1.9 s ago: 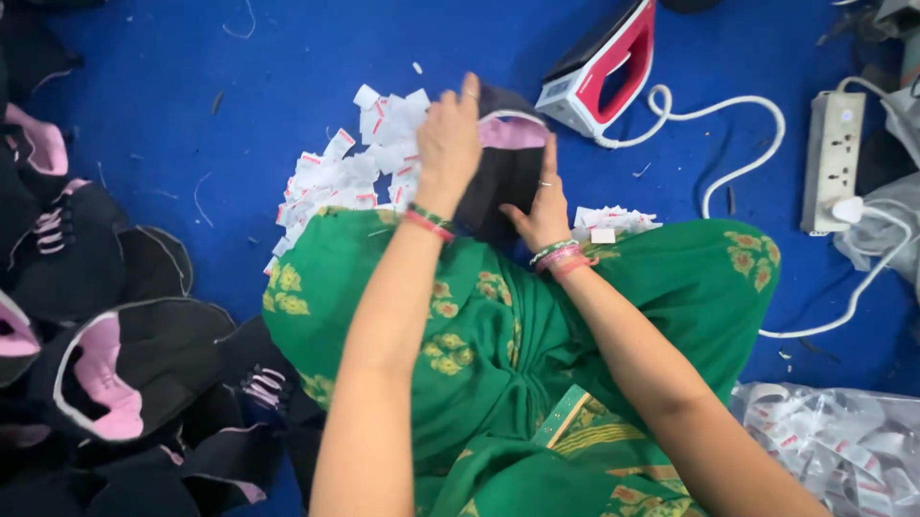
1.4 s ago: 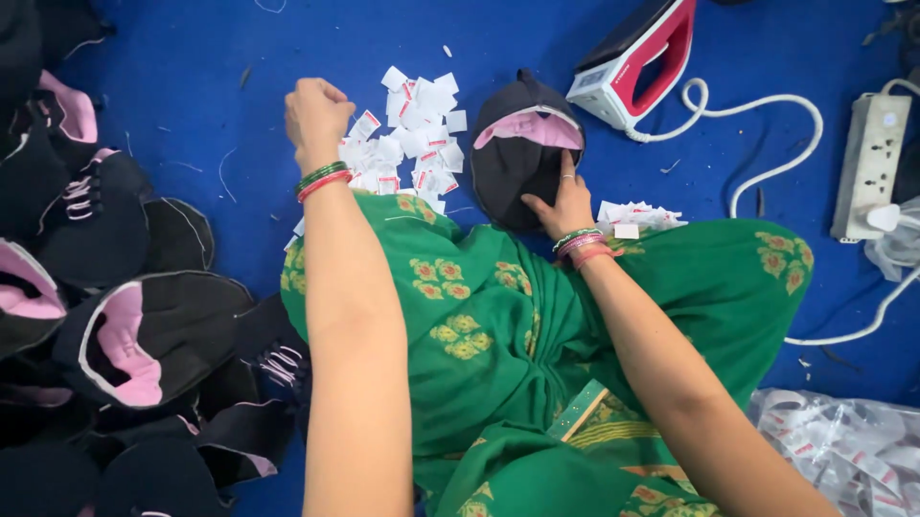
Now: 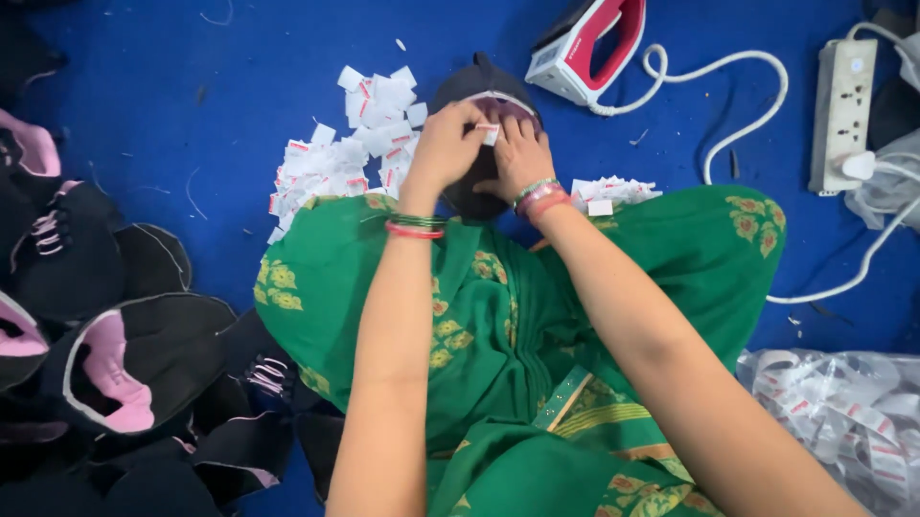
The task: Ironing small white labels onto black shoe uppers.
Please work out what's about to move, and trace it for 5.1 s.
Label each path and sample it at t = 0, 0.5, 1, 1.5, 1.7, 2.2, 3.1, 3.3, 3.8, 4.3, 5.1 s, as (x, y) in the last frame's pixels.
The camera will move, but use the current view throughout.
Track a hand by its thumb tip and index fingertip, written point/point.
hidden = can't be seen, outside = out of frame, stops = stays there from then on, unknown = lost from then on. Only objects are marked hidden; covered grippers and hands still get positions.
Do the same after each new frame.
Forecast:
black shoe upper with pink lining: (486, 136) (490, 135) (492, 132) (495, 129) (495, 128) (493, 125) (489, 125) (489, 123) (485, 123) (487, 122) (496, 119)
red and white electric iron: (591, 46) (591, 46) (591, 46) (591, 46) (591, 46) (591, 46) (591, 46) (591, 46) (591, 46) (585, 4) (559, 110)
small white label with red print: (489, 134) (480, 125) (471, 117) (486, 112) (489, 113) (485, 111) (481, 111) (480, 109) (477, 106) (479, 106) (486, 101)
left hand: (478, 131)/(475, 126) (470, 148)/(475, 135) (470, 122)/(470, 121) (479, 109)/(475, 105) (482, 112)/(479, 109) (474, 123)/(475, 112) (477, 144)/(476, 115) (477, 147)/(475, 112) (474, 147)/(469, 108) (477, 144)/(471, 107) (486, 139)/(479, 104)
right hand: (478, 193)/(495, 114) (483, 186)/(484, 125) (483, 188)/(479, 128) (482, 184)/(488, 125) (484, 184)/(494, 123) (487, 179)/(490, 120) (488, 169)/(485, 110) (487, 167)/(485, 108) (645, 15)/(662, 1) outside (514, 135)/(518, 89)

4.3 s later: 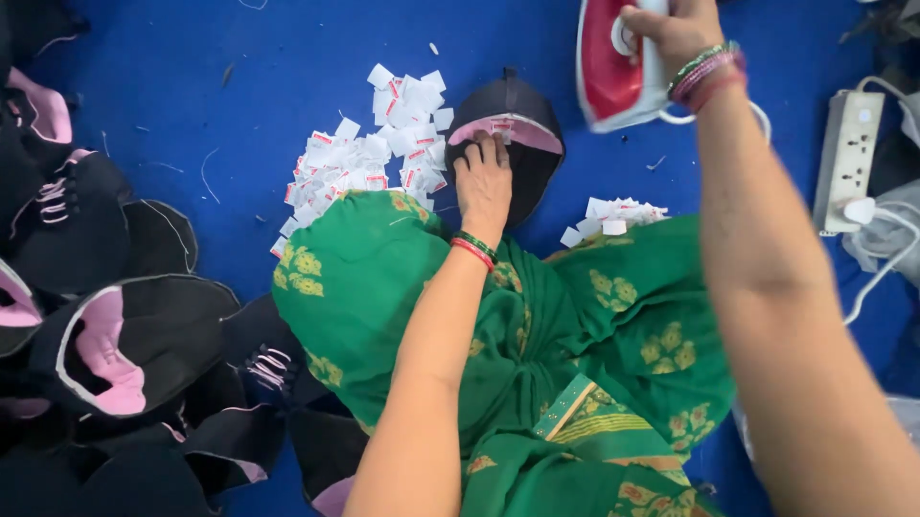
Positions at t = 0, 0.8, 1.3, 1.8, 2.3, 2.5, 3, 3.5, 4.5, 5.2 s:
black shoe upper with pink lining: (507, 148) (517, 146) (518, 145) (518, 140) (519, 135) (526, 137) (523, 138) (528, 136) (521, 131) (532, 134)
red and white electric iron: (624, 50) (591, 146) (602, 163) (588, 150) (583, 154) (574, 153) (570, 150) (581, 143) (574, 139) (582, 175)
small white label with red print: (502, 132) (513, 127) (520, 123) stops
left hand: (496, 168)/(493, 132) (505, 164)/(502, 130) (503, 161)/(505, 130) (508, 171)/(504, 128) (487, 156)/(484, 128) (491, 149)/(492, 126) (493, 152)/(492, 143) (492, 155)/(492, 142) (494, 145)/(494, 137) (495, 153)/(497, 141)
right hand: (633, 21)/outside (538, 164)/(546, 121) (544, 158)/(560, 128) (530, 150)/(544, 122) (540, 130)/(560, 98) (526, 131)/(543, 102) (526, 138)/(542, 111) (529, 144)/(545, 111) (529, 116)/(550, 92) (542, 158)/(553, 121)

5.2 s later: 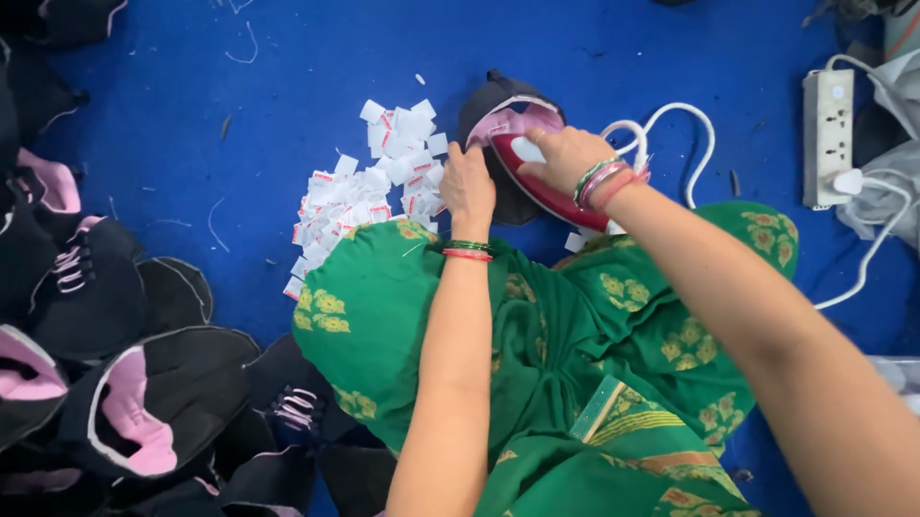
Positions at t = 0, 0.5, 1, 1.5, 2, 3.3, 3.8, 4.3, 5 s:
black shoe upper with pink lining: (510, 146) (507, 148) (507, 149) (512, 148) (449, 96) hidden hidden hidden hidden
black shoe upper with pink lining: (161, 399) (161, 399) (161, 399) (161, 399) (161, 399) (102, 406) (373, 167) (487, 152) (481, 136)
red and white electric iron: (563, 181) (552, 153) (571, 150) (576, 143) (633, 142) (605, 23) (608, 46) stops
left hand: (477, 169)/(477, 157) (474, 162)/(475, 157) (481, 167)/(485, 139) (490, 168)/(485, 134) (413, 106)/(418, 78) (22, 453)/outside (315, 118)/(321, 96) (451, 130)/(461, 126) (489, 182)/(497, 162)
right hand: (523, 169)/(528, 132) (508, 135)/(522, 99) (518, 143)/(535, 118) (520, 141)/(535, 111) (582, 116)/(600, 86) (632, 23)/(640, 11) (489, 181)/(473, 150) (506, 179)/(512, 174) (583, 195)/(578, 184)

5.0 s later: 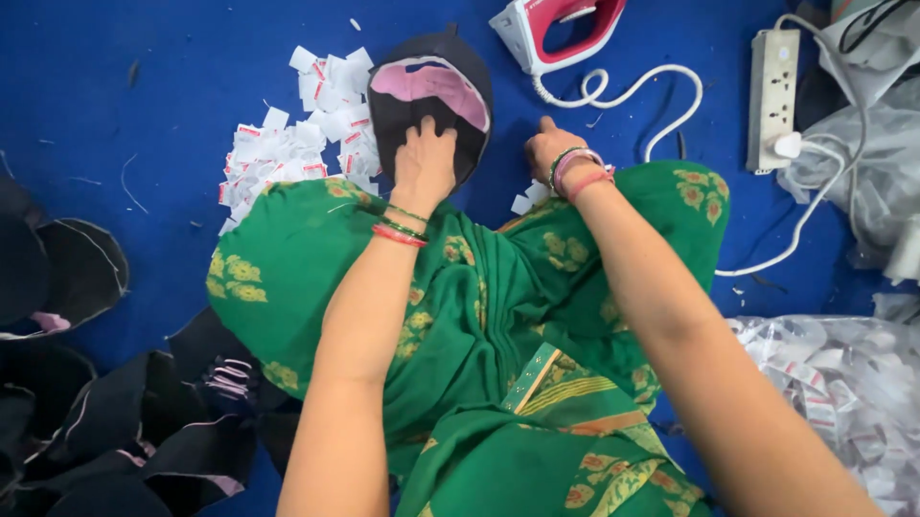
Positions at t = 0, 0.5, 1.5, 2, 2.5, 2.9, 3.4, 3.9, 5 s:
black shoe upper with pink lining: (430, 112) (427, 115) (437, 112) (437, 112) (437, 115) (443, 104) (451, 96) stops
small white label with red print: hidden hidden (497, 136) (273, 31) (376, 101) (411, 92) (450, 81) (447, 81) (445, 88)
left hand: (441, 160)/(449, 139) (447, 164)/(447, 138) (483, 131)/(487, 133) (265, 40)/(265, 36) (366, 98)/(369, 99) (428, 75)/(428, 75) (438, 70)/(441, 68) (443, 78)/(442, 74) (446, 127)/(447, 122)
right hand: (538, 175)/(534, 163) (535, 175)/(535, 165) (557, 159)/(559, 142) (805, 197)/(817, 174) (443, 141)/(454, 85) (460, 134)/(447, 95) (470, 130)/(456, 88) (467, 131)/(455, 81) (464, 131)/(450, 83)

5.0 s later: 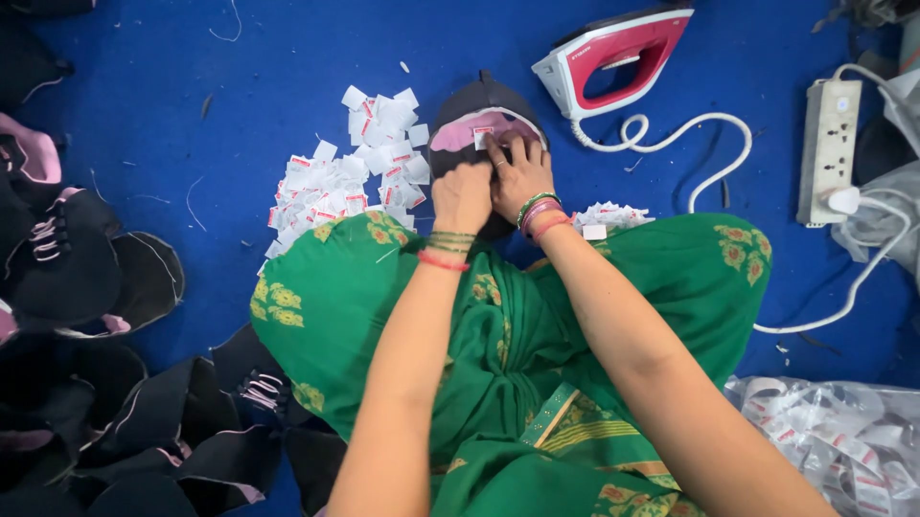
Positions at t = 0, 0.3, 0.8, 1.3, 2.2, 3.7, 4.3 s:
black shoe upper with pink lining: (486, 154) (484, 156) (484, 160) (487, 161) (491, 155) (515, 133) (511, 135)
red and white electric iron: (614, 63) (614, 63) (614, 63) (614, 63) (579, 163) (556, 144) (581, 140)
small white label with red print: (482, 139) (482, 140) (479, 141) (483, 144) (493, 135) hidden (511, 116)
left hand: (480, 177)/(481, 171) (474, 208)/(475, 195) (477, 199)/(472, 148) (482, 205)/(473, 150) (492, 194)/(483, 137) (487, 161)/(480, 121) (484, 165)/(482, 124)
right hand: (497, 181)/(487, 136) (499, 183)/(486, 137) (492, 185)/(482, 141) (608, 108)/(628, 92) (532, 160)/(541, 115) (511, 145)/(520, 104) (525, 136)/(542, 99)

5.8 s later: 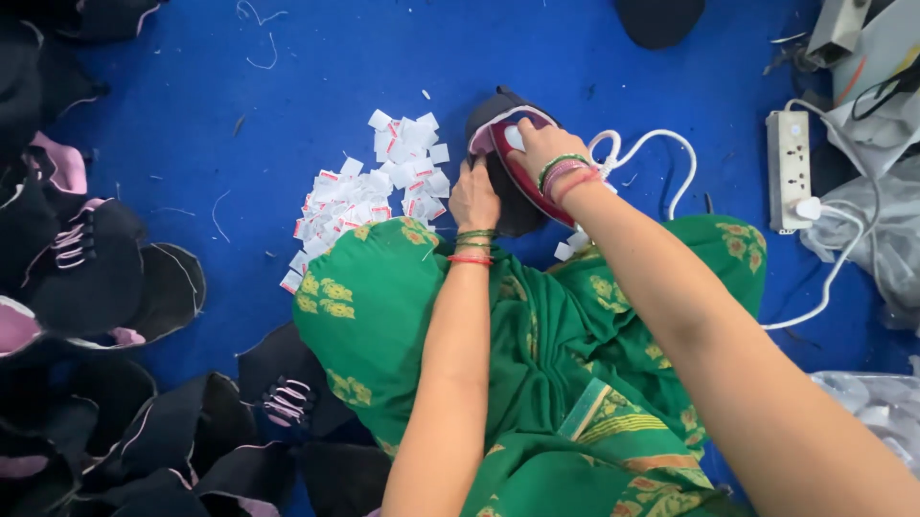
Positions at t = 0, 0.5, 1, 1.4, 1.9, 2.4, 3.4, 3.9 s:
red and white electric iron: (549, 169) (581, 172) (565, 170) (570, 179) (546, 170) (539, 163) (586, 174) (606, 88)
left hand: (482, 183)/(482, 149) (482, 186)/(481, 149) (484, 188)/(482, 147) (482, 186)/(482, 145) (479, 186)/(478, 146) (477, 180)/(477, 143) (470, 171)/(476, 144) (466, 166)/(464, 147)
right hand: (510, 154)/(526, 129) (531, 165)/(548, 140) (528, 163)/(538, 135) (532, 161)/(546, 140) (514, 153)/(524, 126) (508, 154)/(520, 123) (549, 152)/(563, 121) (649, 43)/(631, 70)

